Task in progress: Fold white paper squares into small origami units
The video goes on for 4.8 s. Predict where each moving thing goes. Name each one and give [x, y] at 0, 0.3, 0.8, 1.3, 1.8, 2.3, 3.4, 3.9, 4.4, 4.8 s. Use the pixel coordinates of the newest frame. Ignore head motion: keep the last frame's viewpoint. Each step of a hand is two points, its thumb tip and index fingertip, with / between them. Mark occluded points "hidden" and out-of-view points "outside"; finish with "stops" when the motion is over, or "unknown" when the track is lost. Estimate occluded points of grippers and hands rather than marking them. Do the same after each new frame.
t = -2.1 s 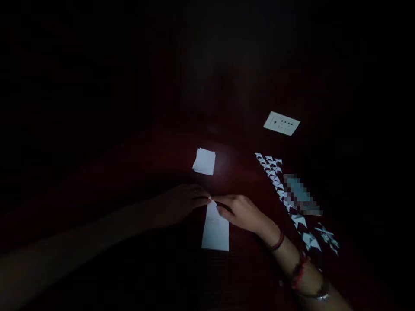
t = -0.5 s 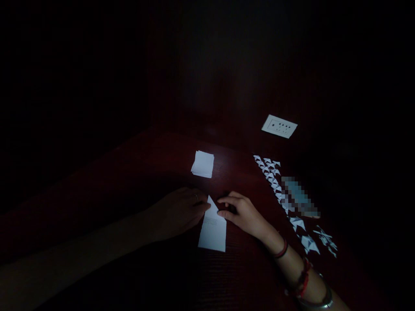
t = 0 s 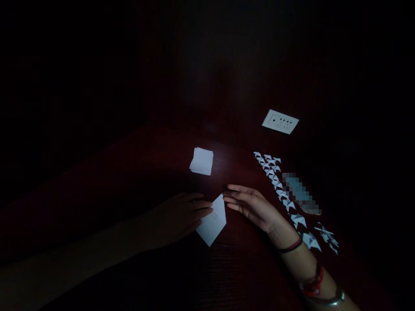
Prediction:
left hand: [200, 221]/[214, 210] [200, 219]/[214, 209] [197, 221]/[213, 211] [193, 215]/[213, 209] [196, 216]/[214, 209] [194, 217]/[215, 212] [189, 217]/[213, 214] [193, 216]/[214, 214] [194, 216]/[215, 213] [189, 216]/[214, 213]
right hand: [233, 196]/[228, 187] [241, 189]/[235, 183] [230, 198]/[226, 187] [225, 207]/[217, 208] [226, 217]/[218, 222] [227, 218]/[218, 223] [230, 212]/[215, 209] [229, 212]/[211, 208] [235, 215]/[223, 216] [234, 206]/[221, 200]

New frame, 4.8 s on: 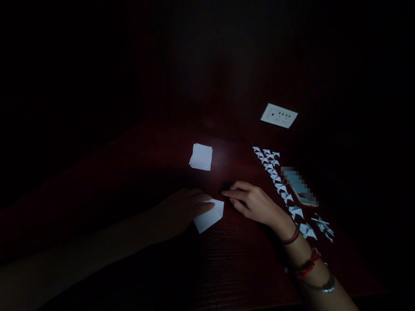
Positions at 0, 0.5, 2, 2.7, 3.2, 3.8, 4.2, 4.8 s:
white paper sheet: [207, 213] [210, 216] [207, 219] [203, 220] [206, 223] [216, 205] [219, 201] [219, 201]
left hand: [191, 211]/[215, 207] [195, 216]/[215, 208] [209, 201]/[212, 205] [208, 202]/[212, 204] [205, 205]/[208, 209] [208, 209]/[209, 207] [205, 215]/[212, 208] [207, 218]/[220, 207]
right hand: [234, 200]/[222, 194] [222, 207]/[215, 202] [228, 206]/[225, 207] [220, 206]/[217, 207] [222, 208]/[220, 211] [227, 197]/[232, 204] [227, 202]/[227, 190] [233, 192]/[230, 179]

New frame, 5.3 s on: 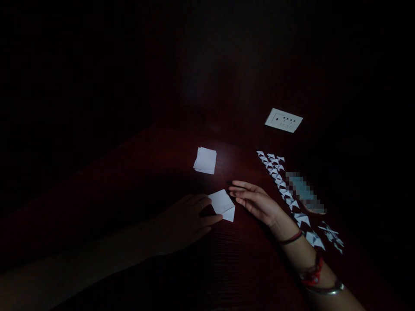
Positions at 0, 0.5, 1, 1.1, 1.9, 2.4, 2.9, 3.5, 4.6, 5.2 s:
white paper sheet: [222, 205] [222, 205] [222, 204] [222, 205] [224, 206] [224, 204] [224, 204] [225, 207] [224, 215] [225, 214]
left hand: [209, 227]/[224, 218] [208, 227]/[224, 219] [208, 227]/[224, 219] [208, 227]/[224, 219] [208, 225]/[222, 216] [208, 224]/[223, 218] [208, 223]/[223, 217] [208, 225]/[222, 216] [206, 236]/[220, 224] [206, 237]/[218, 224]
right hand: [237, 196]/[233, 183] [236, 198]/[231, 183] [232, 201]/[228, 190] [232, 200]/[229, 190] [233, 197]/[232, 189] [235, 197]/[230, 193] [236, 194]/[232, 194] [234, 203]/[225, 201] [234, 214]/[222, 210] [233, 219]/[223, 212]

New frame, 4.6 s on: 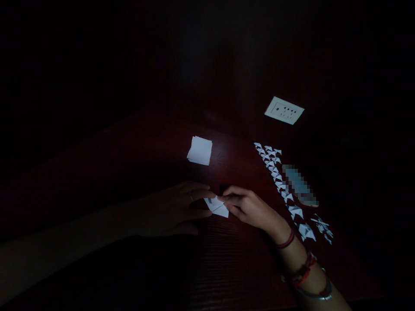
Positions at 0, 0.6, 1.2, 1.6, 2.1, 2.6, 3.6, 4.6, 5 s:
left hand: [196, 228]/[212, 216] [197, 229]/[210, 216] [196, 226]/[212, 216] [198, 224]/[213, 215] [199, 220]/[212, 212] [200, 220]/[212, 212] [197, 220]/[213, 211] [182, 202]/[206, 200] [189, 204]/[205, 201]
right hand: [227, 206]/[215, 201] [226, 211]/[216, 203] [226, 211]/[216, 202] [225, 211]/[215, 203] [226, 210]/[220, 205] [226, 209]/[227, 209] [221, 210]/[208, 197] [216, 211]/[206, 198] [220, 214]/[213, 201]

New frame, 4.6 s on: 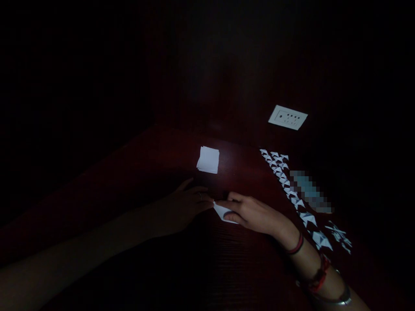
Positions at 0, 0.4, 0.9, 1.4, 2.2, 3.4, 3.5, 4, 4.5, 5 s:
left hand: [194, 209]/[216, 207] [201, 210]/[215, 207] [199, 211]/[215, 207] [214, 220]/[230, 206] [212, 239]/[225, 218] [207, 221]/[225, 217] stops
right hand: [227, 217]/[216, 204] [230, 220]/[223, 208] [238, 223]/[234, 213] [236, 217]/[235, 212] [238, 218]/[241, 218] [239, 195]/[233, 186] [235, 200]/[231, 189] [240, 193]/[234, 186] [233, 199]/[229, 187] [230, 202]/[229, 197]

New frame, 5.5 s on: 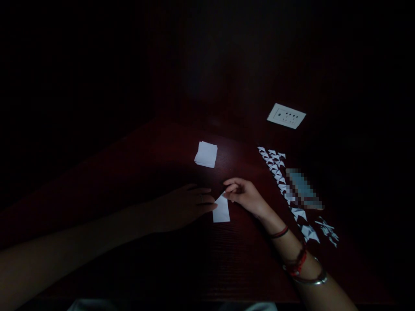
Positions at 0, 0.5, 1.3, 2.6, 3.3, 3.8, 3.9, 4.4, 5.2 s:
white paper sheet: [220, 208] [214, 204] [213, 203] [213, 205] stops
left hand: [202, 212]/[218, 209] [206, 211]/[214, 200] [207, 205]/[211, 198] [207, 205]/[214, 198] [206, 206]/[214, 199] [203, 213]/[215, 203] [202, 215]/[215, 205] [202, 212]/[215, 203] [205, 209]/[217, 202]
right hand: [224, 195]/[223, 188] [225, 196]/[220, 192] [221, 205]/[215, 204] [225, 208]/[214, 212] [228, 207]/[216, 207] [229, 203]/[214, 203] [229, 202]/[213, 200] [229, 203]/[218, 203] [233, 205]/[219, 202]

